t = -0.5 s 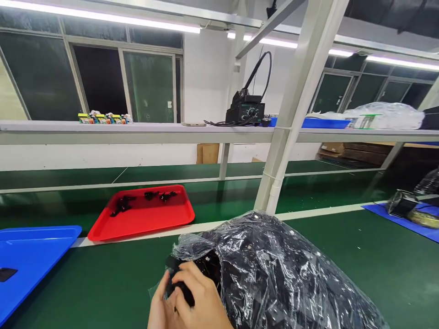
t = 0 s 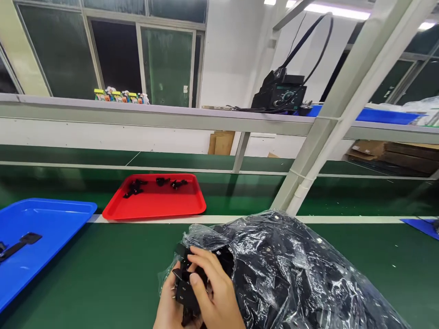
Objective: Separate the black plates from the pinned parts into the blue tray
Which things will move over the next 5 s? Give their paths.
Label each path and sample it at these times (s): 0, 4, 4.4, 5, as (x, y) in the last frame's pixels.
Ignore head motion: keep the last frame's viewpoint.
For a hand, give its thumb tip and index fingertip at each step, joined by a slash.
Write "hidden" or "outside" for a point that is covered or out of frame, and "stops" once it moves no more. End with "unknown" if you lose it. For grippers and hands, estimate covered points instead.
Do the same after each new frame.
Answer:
handful of black plastic parts: (185, 287) hidden (116, 287) (110, 290)
black plate with metal pins: hidden (43, 295) (78, 298) (162, 275)
right hand: (197, 273)/(185, 260) (62, 302)/(91, 251) (98, 297)/(122, 252) (174, 279)/(187, 248)

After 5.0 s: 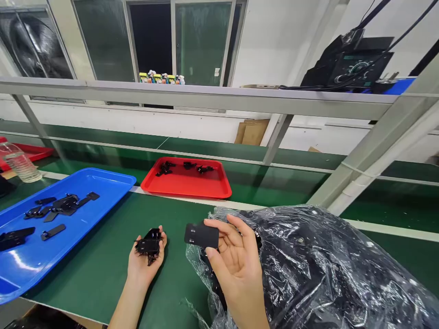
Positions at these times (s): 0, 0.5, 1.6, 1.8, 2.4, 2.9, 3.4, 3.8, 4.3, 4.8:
handful of black plastic parts: (149, 246) (149, 245) (158, 248) (161, 255) (166, 263) (172, 266) (164, 264) (170, 268) (164, 264) (160, 263)
black plate with metal pins: (202, 236) (203, 235) (189, 185) hidden hidden hidden hidden hidden hidden hidden
black plate with metal clips: hidden hidden hidden hidden (183, 244) (198, 235) (200, 233) (204, 245) (202, 245) (202, 230)
left hand: (147, 237)/(158, 228) (146, 237)/(158, 227) (151, 233)/(161, 222) (160, 236)/(166, 228) (163, 243)/(170, 236) (166, 241)/(175, 241) (156, 245)/(169, 237) (160, 251)/(173, 242) (154, 249)/(166, 239) (153, 248)/(165, 238)
right hand: (213, 241)/(225, 219) (212, 240)/(225, 219) (184, 193)/(185, 182) (168, 267)/(150, 252) (189, 231)/(178, 233) (204, 229)/(203, 228) (210, 234)/(213, 220) (205, 230)/(204, 230) (206, 236)/(200, 232) (214, 235)/(215, 220)

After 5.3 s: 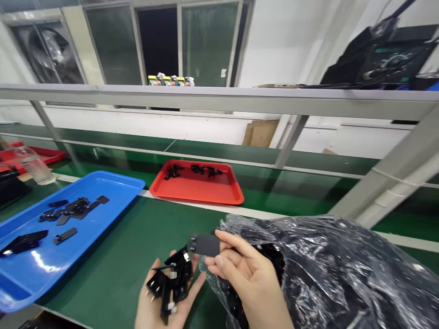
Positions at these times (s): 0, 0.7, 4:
handful of black plastic parts: (171, 279) (158, 270) (180, 297)
left hand: (165, 259)/(173, 253) (151, 252)/(156, 253) (180, 267)/(188, 256)
right hand: (214, 249)/(212, 232) (173, 254)/(162, 240) (234, 249)/(227, 277)

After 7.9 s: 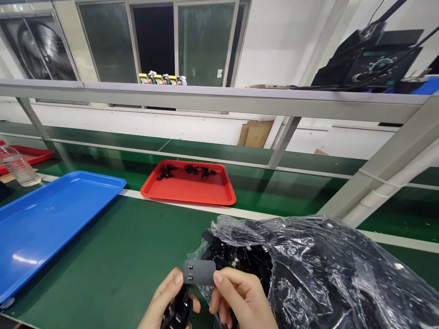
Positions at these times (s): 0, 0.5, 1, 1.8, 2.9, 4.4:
handful of black plastic parts: hidden hidden (162, 287) (166, 294) (196, 316) (185, 315)
black plate with metal clips: (200, 272) (197, 271) (175, 235) (29, 206) stops
black plate with metal clips: hidden hidden hidden hidden (208, 286) (201, 272)
right hand: (211, 267)/(211, 306) (211, 268)/(206, 308) (169, 229)/(171, 258) (173, 271)/(159, 278) (208, 245)/(204, 261) (217, 256)/(212, 281)

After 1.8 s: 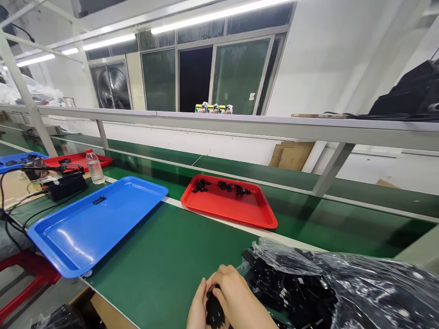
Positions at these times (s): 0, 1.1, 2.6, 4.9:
handful of black plastic parts: (214, 311) outside outside (235, 313)
black plate with metal clips: hidden (277, 305) (271, 287) (115, 206)
left hand: (209, 276)/(217, 279) (273, 308)/(258, 325) (255, 285)/(263, 311) (237, 274)/(242, 294)
right hand: (221, 288)/(206, 292) (265, 265)/(257, 283) (279, 277)/(272, 305) (259, 289)/(258, 295)

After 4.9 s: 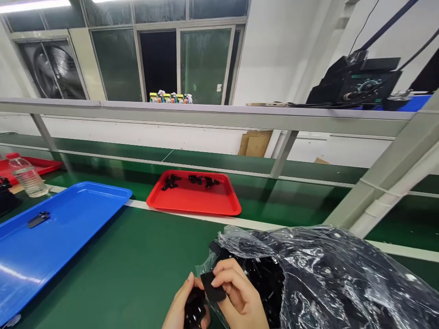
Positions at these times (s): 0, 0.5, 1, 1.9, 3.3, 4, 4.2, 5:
handful of black plastic parts: (194, 309) (197, 313) (195, 313) (187, 310) (197, 292) (192, 314) (197, 327) (192, 325)
black plate with metal pins: (213, 286) (219, 286) (220, 299) (214, 301) hidden hidden hidden hidden
left hand: (196, 268)/(202, 286) (214, 287)/(209, 300) (218, 307)/(211, 278) (213, 310)/(207, 287) (200, 272)/(201, 260) (199, 282)/(208, 293) (206, 290)/(218, 299) (207, 284)/(213, 308)
right hand: (213, 282)/(211, 289) (225, 282)/(219, 302) (233, 286)/(226, 289) (231, 284)/(228, 316) unknown

